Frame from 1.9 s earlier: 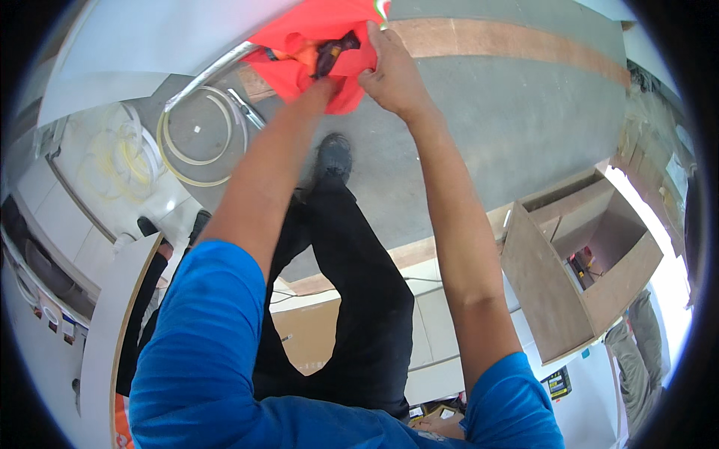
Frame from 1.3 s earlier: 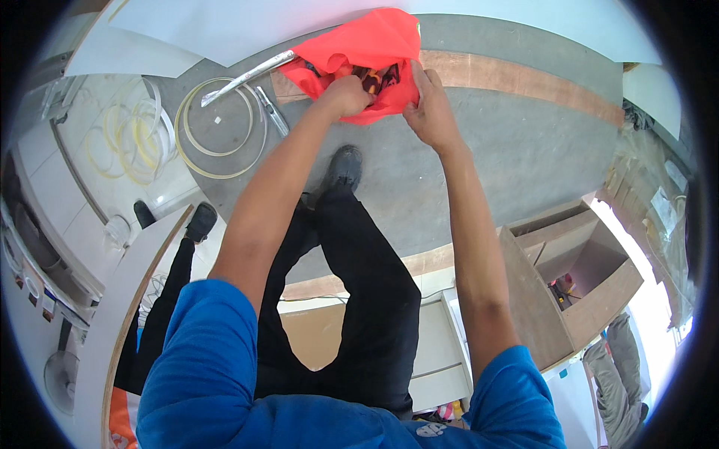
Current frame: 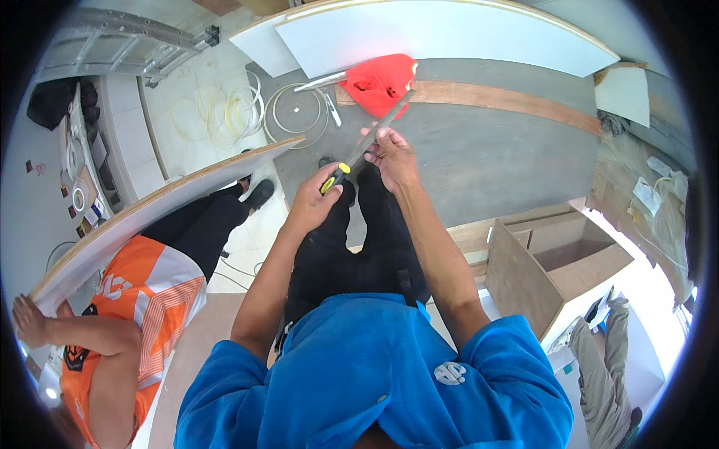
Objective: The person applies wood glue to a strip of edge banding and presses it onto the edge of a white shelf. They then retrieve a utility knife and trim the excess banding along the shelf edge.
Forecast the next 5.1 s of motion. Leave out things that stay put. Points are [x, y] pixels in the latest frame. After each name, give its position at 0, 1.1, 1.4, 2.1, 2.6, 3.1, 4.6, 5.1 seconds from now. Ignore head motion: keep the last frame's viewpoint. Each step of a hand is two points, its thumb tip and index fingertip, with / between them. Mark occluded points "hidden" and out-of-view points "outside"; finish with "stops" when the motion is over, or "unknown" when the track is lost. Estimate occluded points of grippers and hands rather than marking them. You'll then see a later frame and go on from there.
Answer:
metal file with yellow-black handle: [365, 143] [362, 346] [338, 358] [271, 350] [200, 360] [174, 356] [136, 346] [124, 342]
left hand: [341, 186]/[337, 160] [381, 368]/[370, 355] [354, 370]/[347, 363] [282, 362]/[277, 359] [210, 364]/[209, 362] [182, 360]/[181, 359] [141, 352]/[142, 350] [129, 347]/[129, 346]
right hand: [379, 129]/[374, 129] [335, 318]/[335, 312] [315, 349]/[317, 344] [258, 338]/[259, 335] [190, 356]/[192, 348] [166, 347]/[169, 345] [126, 338]/[126, 336] [116, 336]/[115, 334]

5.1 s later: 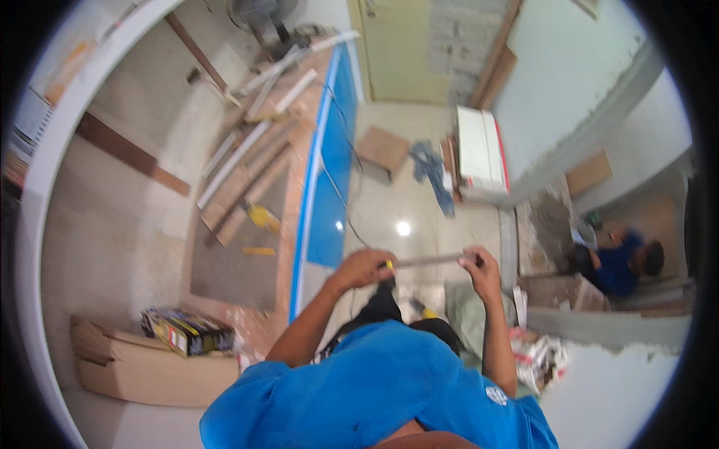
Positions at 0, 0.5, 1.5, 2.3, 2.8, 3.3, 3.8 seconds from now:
metal file with yellow-black handle: [420, 262] [370, 149] outside outside stops
left hand: [393, 274]/[392, 264] [349, 162]/[344, 153] outside outside outside outside outside
right hand: [461, 263]/[467, 253] [409, 142]/[411, 134] outside outside outside stops

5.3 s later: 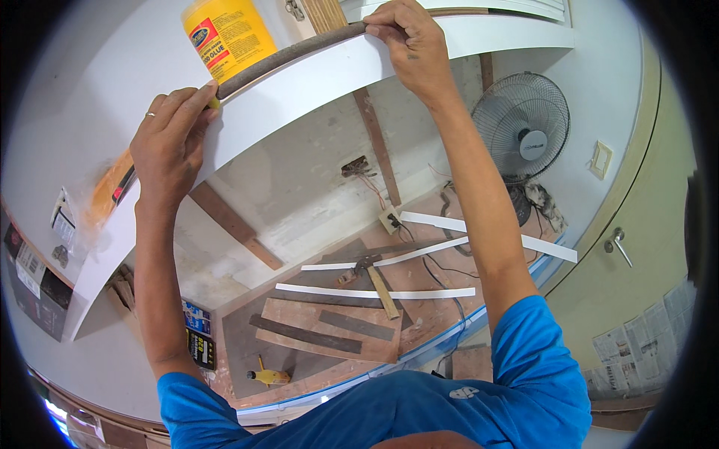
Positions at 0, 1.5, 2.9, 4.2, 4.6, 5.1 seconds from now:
metal file with yellow-black handle: [275, 61] [290, 54] [283, 56] [277, 60] [274, 62] [286, 55]
left hand: [205, 113]/[216, 83] [219, 103]/[230, 75] [200, 112]/[220, 80] [199, 115]/[216, 85] [200, 117]/[213, 87] [211, 105]/[226, 79]
right hand: [374, 30]/[377, 22] [392, 29]/[389, 22] [390, 31]/[383, 23] [391, 33]/[376, 27] [385, 34]/[375, 25] [394, 30]/[387, 23]

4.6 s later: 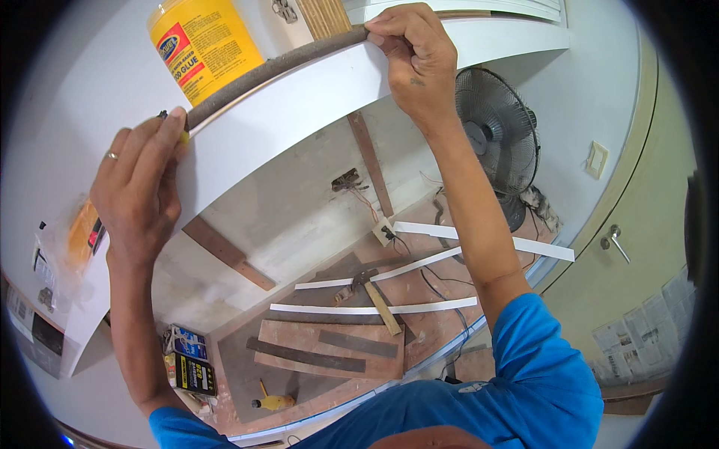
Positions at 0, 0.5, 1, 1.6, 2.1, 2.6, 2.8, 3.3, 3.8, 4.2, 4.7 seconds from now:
metal file with yellow-black handle: [258, 75] [274, 67] [271, 67] [265, 75] [275, 66] [266, 71] [269, 70] [265, 72] [263, 74] [257, 73] [268, 67]
left hand: [171, 149]/[184, 112] [184, 133]/[199, 100] [176, 137]/[198, 98] [168, 146]/[185, 112] [178, 139]/[194, 105] [179, 141]/[192, 106] [182, 138]/[196, 103] [176, 144]/[189, 109] [172, 142]/[188, 110] [171, 141]/[186, 107] [175, 137]/[192, 104]
right hand: [390, 39]/[381, 28] [400, 35]/[395, 26] [404, 36]/[391, 28] [396, 38]/[382, 32] [404, 39]/[395, 28] [402, 38]/[391, 28] [399, 37]/[388, 28] stops

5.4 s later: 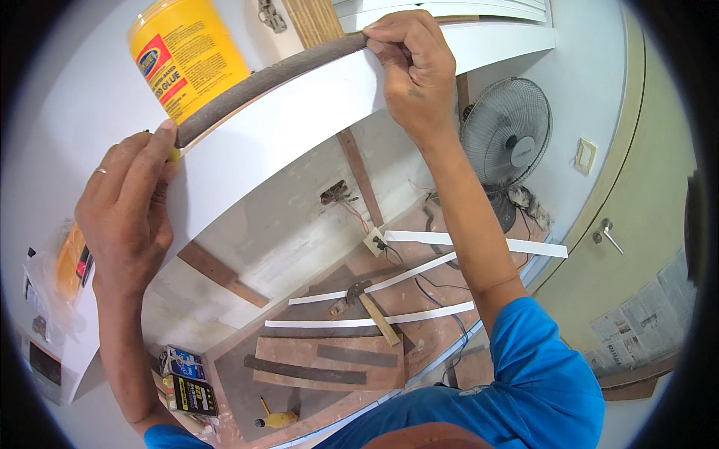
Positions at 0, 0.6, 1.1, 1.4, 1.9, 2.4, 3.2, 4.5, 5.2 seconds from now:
metal file with yellow-black handle: [253, 85] [249, 86] [257, 84] [254, 83] [251, 87] [243, 92] [265, 78] [256, 85] [240, 100]
left hand: [158, 166]/[171, 130] [156, 168]/[170, 127] [160, 168]/[177, 126] [156, 165]/[172, 129] [157, 168]/[174, 128] [155, 172]/[166, 131] [166, 160]/[186, 118] [164, 167]/[173, 130] [149, 184]/[158, 148]
right hand: [383, 46]/[370, 39] [381, 44]/[370, 39] [384, 41]/[371, 36] [383, 42]/[371, 39] [376, 44]/[368, 40] [378, 42]/[369, 39] [392, 38]/[383, 32] [388, 40]/[380, 38] [379, 43]/[368, 43]

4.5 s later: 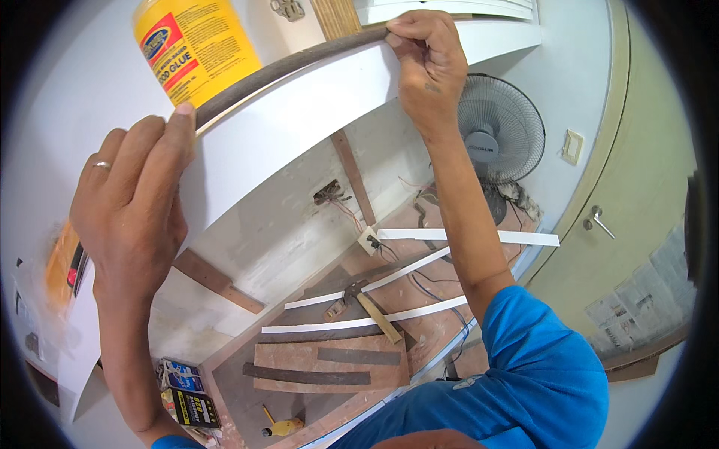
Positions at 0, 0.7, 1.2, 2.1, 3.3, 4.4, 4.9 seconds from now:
metal file with yellow-black handle: [270, 73] [253, 87] [274, 70] [259, 78] [81, 186] [242, 282] [246, 280]
left hand: [167, 158]/[181, 115] [151, 176]/[164, 134] [163, 171]/[184, 121] [159, 164]/[181, 120] [117, 329]/[88, 308] [240, 370]/[220, 359] [231, 372]/[213, 359]
right hand: [394, 36]/[389, 33] [386, 38]/[378, 37] [398, 35]/[395, 34] [393, 39]/[389, 38] [363, 80]/[363, 46] [382, 91]/[374, 60] [412, 75]/[409, 60]

